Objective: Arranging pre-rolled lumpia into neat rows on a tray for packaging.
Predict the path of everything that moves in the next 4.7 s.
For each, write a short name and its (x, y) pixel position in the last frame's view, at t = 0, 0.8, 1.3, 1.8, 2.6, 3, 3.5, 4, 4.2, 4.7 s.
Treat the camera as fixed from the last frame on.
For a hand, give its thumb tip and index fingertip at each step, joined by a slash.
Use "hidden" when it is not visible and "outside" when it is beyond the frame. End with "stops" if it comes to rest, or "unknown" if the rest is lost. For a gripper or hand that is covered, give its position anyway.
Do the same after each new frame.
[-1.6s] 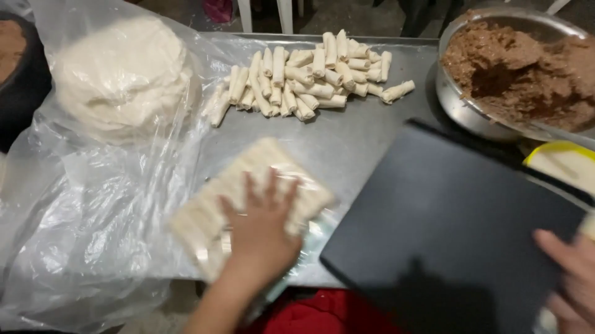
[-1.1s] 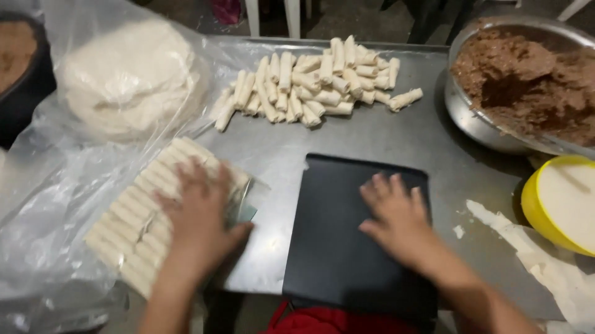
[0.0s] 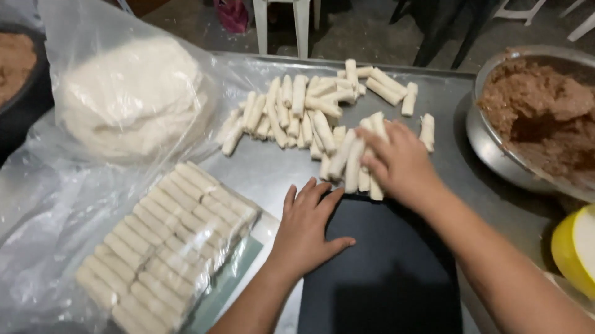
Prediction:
rolled lumpia: hidden (335, 222) (335, 222) (338, 235) (375, 320) stops
rolled lumpia: hidden (368, 218) (368, 218) (368, 224) (367, 239) (369, 328) outside stops
rolled lumpia: hidden (387, 220) (387, 220) (387, 220) (387, 220) (387, 220) (393, 239) outside stops
rolled lumpia: hidden hidden hidden hidden hidden hidden (392, 183) (392, 183) (395, 213) outside
left hand: (354, 241)/(342, 188) (347, 275)/(339, 244) (341, 263)/(339, 242) (341, 261)/(341, 243) (350, 281)/(356, 242) (367, 313)/(358, 240) (356, 296)/(362, 246) (364, 310)/(365, 252) (364, 309)/(366, 252) (365, 331)/(371, 260)
right hand: (366, 153)/(362, 128) (377, 265)/(376, 246) (365, 257)/(364, 253) (352, 233)/(351, 222) (374, 226)/(373, 217) (384, 306)/(382, 290) (397, 235)/(400, 225) (397, 203)/(408, 186) (410, 222)/(419, 218) (397, 228)/(401, 218)

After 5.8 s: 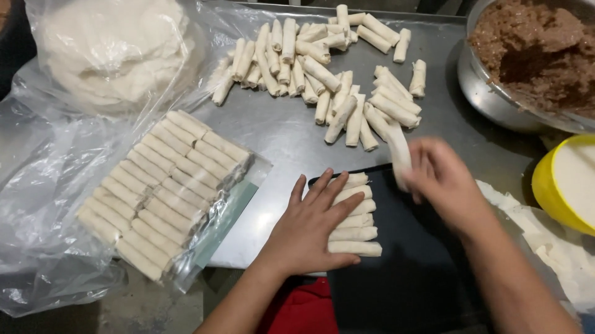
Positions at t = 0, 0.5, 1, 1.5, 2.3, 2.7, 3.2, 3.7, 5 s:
rolled lumpia: (400, 156) (371, 288) (355, 237) stops
rolled lumpia: hidden hidden (340, 117) (335, 125) (364, 255) (345, 250) (355, 250) stops
rolled lumpia: hidden hidden hidden hidden hidden hidden hidden (425, 100) (358, 260)
rolled lumpia: hidden hidden hidden hidden hidden hidden (423, 63) (449, 136) (370, 281)
left hand: (358, 261)/(363, 193) (361, 255)/(361, 194) (306, 226)/(300, 180) (376, 258)/(356, 195) (345, 266)/(345, 192) (355, 258)/(347, 196) (356, 264)/(353, 199) (356, 264)/(354, 199) (358, 278)/(361, 211)
right hand: (400, 173)/(405, 155) (383, 287)/(379, 277) (383, 232)/(379, 187) (363, 132)/(341, 105) (378, 260)/(377, 253) (364, 234)/(367, 231) (398, 86)/(402, 70) (427, 121)/(431, 117) (390, 287)/(384, 273)

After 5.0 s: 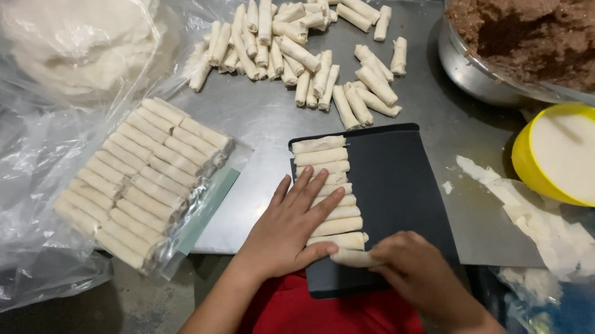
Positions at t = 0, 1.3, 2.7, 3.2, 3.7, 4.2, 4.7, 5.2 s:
rolled lumpia: (355, 258) (306, 220) stops
rolled lumpia: hidden (375, 68) (305, 262) stops
rolled lumpia: hidden (398, 81) (346, 273) (306, 278) stops
rolled lumpia: hidden hidden (361, 105) (361, 105) (361, 105) (365, 99) (359, 146) (359, 146)
rolled lumpia: hidden hidden (345, 104) (345, 104) (345, 104) (345, 104) (345, 104) (361, 123)
left hand: (341, 254)/(344, 190) (344, 266)/(346, 192) (299, 255)/(289, 194) (297, 248)/(283, 185) (332, 150)/(308, 115) (372, 194)/(339, 143) (328, 118)/(339, 113) (328, 119)/(335, 113)
right hand: (376, 264)/(370, 251) (388, 93)/(394, 83) (364, 278)/(372, 269) (389, 239)/(372, 190) (355, 151)/(352, 121) (369, 114)/(375, 103) (373, 140)/(374, 136) (374, 133)/(375, 120)

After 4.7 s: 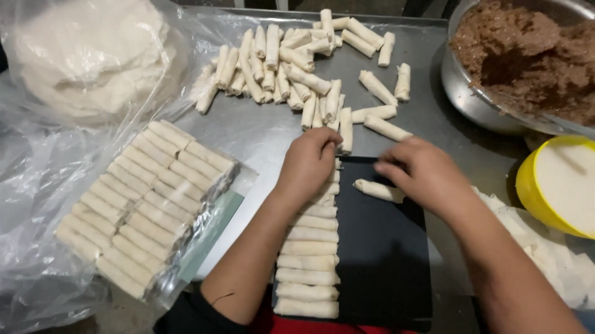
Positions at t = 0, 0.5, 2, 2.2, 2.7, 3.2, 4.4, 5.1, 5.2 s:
rolled lumpia: (346, 130) (366, 150) (369, 161) stops
rolled lumpia: (388, 129) (388, 129) (359, 183) (365, 184) (365, 184) (365, 184) (365, 184) hidden hidden
rolled lumpia: (374, 114) (374, 114) (374, 114) (369, 117) (366, 201) (368, 194) (368, 194) hidden hidden
rolled lumpia: (377, 88) (377, 88) (377, 88) (377, 88) (377, 88) (370, 85) (370, 205) stops
rolled lumpia: hidden hidden hidden hidden hidden hidden (399, 223) (377, 229) (373, 229)
left hand: (333, 145)/(344, 140) (333, 147)/(340, 140) (357, 186)/(359, 158) (357, 189)/(357, 158) (360, 188)/(357, 160) (362, 203)/(359, 159) (368, 203)/(364, 155) (366, 242)/(374, 165) (366, 243)/(373, 166)
right hand: (377, 168)/(378, 162) (377, 159)/(379, 147) (376, 186)/(378, 180) (381, 141)/(379, 125) (384, 210)/(387, 202) (374, 106)/(376, 78) (387, 225)/(383, 214) (388, 212)/(388, 208) (384, 155)/(391, 153)

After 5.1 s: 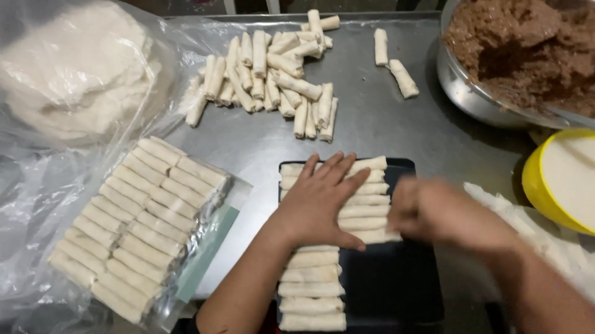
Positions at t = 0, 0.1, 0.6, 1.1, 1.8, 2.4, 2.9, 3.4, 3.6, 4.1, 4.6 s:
rolled lumpia: hidden hidden hidden (314, 47) (378, 280) (380, 306) stops
rolled lumpia: hidden hidden hidden (326, 77) (428, 283) (423, 328) (382, 315) stops
rolled lumpia: hidden hidden hidden hidden (341, 138) (341, 138) (340, 141) (398, 255) (400, 280) (377, 300) (384, 325)
rolled lumpia: hidden hidden hidden hidden (339, 127) (339, 127) (339, 131) (397, 226) (407, 261) (390, 286) (371, 316)
left hand: (366, 250)/(370, 170) (366, 252)/(369, 171) (366, 254)/(367, 167) (366, 251)/(369, 170) (360, 246)/(367, 179) (373, 259)/(369, 180) (375, 283)/(370, 183) (371, 274)/(368, 183) (366, 275)/(370, 196) (366, 299)/(377, 209) (370, 278)/(377, 211)
right hand: (388, 217)/(388, 212) (380, 158)/(388, 155) (335, 26)/(332, 14) (342, 95)/(327, 83) (420, 246)/(415, 230) (419, 285)/(416, 274) (364, 146)/(364, 130) (413, 230)/(400, 215) (415, 272)/(408, 248) (384, 286)/(385, 267) (392, 302)/(386, 290)

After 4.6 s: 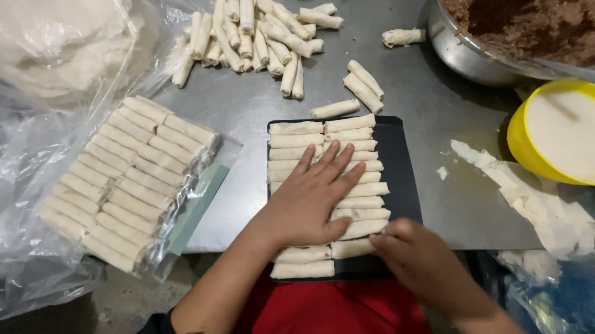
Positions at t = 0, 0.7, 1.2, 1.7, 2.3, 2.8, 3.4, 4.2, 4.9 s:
rolled lumpia: (354, 248) (355, 234) stops
rolled lumpia: (335, 109) (330, 109) (348, 241) (358, 246) stops
left hand: (357, 226)/(365, 163) (362, 256)/(364, 175) (348, 199)/(350, 150) (367, 258)/(348, 171) (369, 253)/(347, 171) (369, 252)/(348, 171) (368, 252)/(348, 171) (352, 258)/(332, 225) (294, 192)/(301, 155)
right hand: (378, 253)/(373, 243) (348, 106)/(342, 103) (372, 245)/(367, 240) (383, 198)/(387, 161) (395, 148)/(369, 133) (397, 158)/(374, 159) (393, 193)/(374, 194) (373, 252)/(367, 225) (374, 199)/(379, 152)

